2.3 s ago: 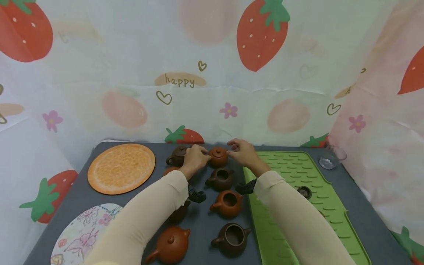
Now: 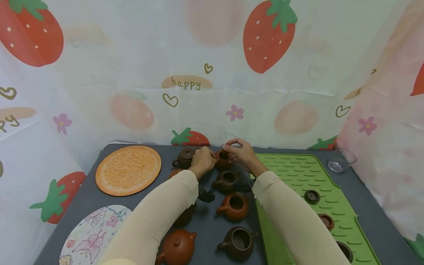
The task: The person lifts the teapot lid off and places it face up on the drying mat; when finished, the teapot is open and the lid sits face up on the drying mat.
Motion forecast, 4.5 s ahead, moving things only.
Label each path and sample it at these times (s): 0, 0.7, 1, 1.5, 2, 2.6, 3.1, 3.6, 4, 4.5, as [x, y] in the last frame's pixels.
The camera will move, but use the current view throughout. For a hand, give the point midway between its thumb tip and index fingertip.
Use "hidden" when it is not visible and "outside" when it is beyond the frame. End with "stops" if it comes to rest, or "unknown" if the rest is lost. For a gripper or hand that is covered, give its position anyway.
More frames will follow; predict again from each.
small reddish-brown teapot lid: [227, 148] [236, 143] [242, 143] [258, 141] [276, 146] [290, 155] [296, 163] [300, 170] [302, 173] [304, 174]
right hand: [222, 145] [231, 143] [237, 143] [251, 142] [267, 145] [280, 152] [285, 160] [290, 167] [291, 170] [294, 171]

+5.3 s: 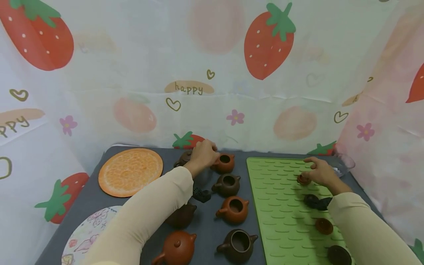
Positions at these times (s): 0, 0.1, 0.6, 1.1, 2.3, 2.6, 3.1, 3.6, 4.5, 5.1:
left hand: [216, 153] [217, 148] [210, 139] [194, 140] [177, 157] [178, 160] stops
right hand: [293, 164] [291, 161] [285, 155] [272, 153] [234, 140] [221, 139] [207, 143] [195, 148] [188, 152] [186, 152]

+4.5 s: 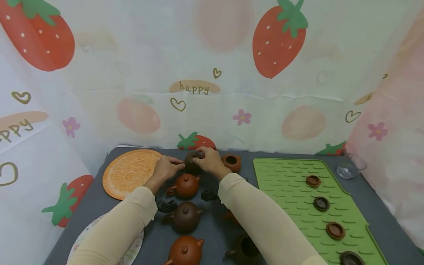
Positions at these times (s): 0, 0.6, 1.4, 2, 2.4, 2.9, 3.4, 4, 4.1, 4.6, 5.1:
dark brown teapot lid: [193, 157] [194, 157] [194, 150] [200, 144] [208, 141] [221, 139] [236, 141] [259, 147] [262, 148] [272, 155] [277, 164]
right hand: [193, 153] [191, 153] [195, 145] [199, 139] [204, 138] [218, 139] [232, 142] [253, 146] [256, 147] [264, 154] [270, 161]

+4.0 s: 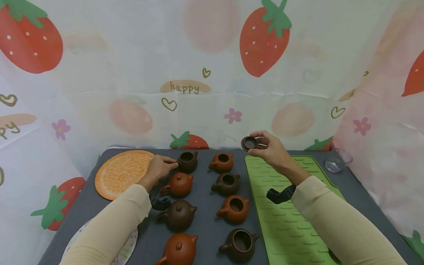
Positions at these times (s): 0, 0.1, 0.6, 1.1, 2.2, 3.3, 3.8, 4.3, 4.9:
dark brown teapot lid: [249, 144] [252, 144] [262, 151] [268, 160] [271, 172] stops
right hand: [244, 143] [246, 144] [255, 150] [261, 158] [263, 168] [262, 170] [261, 168] [263, 167] [268, 161]

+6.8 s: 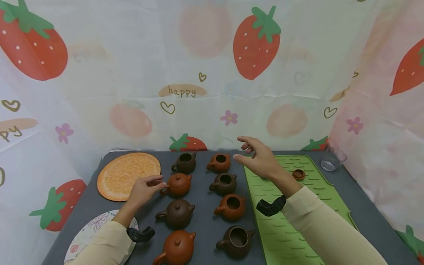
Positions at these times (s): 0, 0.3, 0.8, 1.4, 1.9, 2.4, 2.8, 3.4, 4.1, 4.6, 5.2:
wider orange-brown teapot lid: [178, 180] [178, 180] [178, 180] [178, 180] [178, 180] [177, 181] [177, 180] [176, 171] [179, 162] [192, 157] [207, 153]
right hand: [231, 146] [221, 149] [210, 154] [190, 161] [181, 167] [177, 171] [177, 175] [181, 169] [184, 153] [192, 152] [207, 150]

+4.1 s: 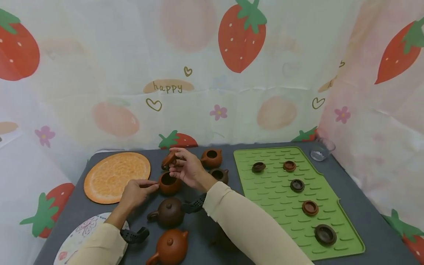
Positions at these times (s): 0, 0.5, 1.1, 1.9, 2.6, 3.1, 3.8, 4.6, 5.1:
wider orange-brown teapot lid: [169, 160] [181, 154] [197, 150] [222, 155] [250, 162] [260, 168] [266, 179] [267, 186] [267, 187]
right hand: [173, 150] [182, 150] [196, 147] [218, 154] [244, 159] [253, 164] [259, 174] [259, 180] [260, 181]

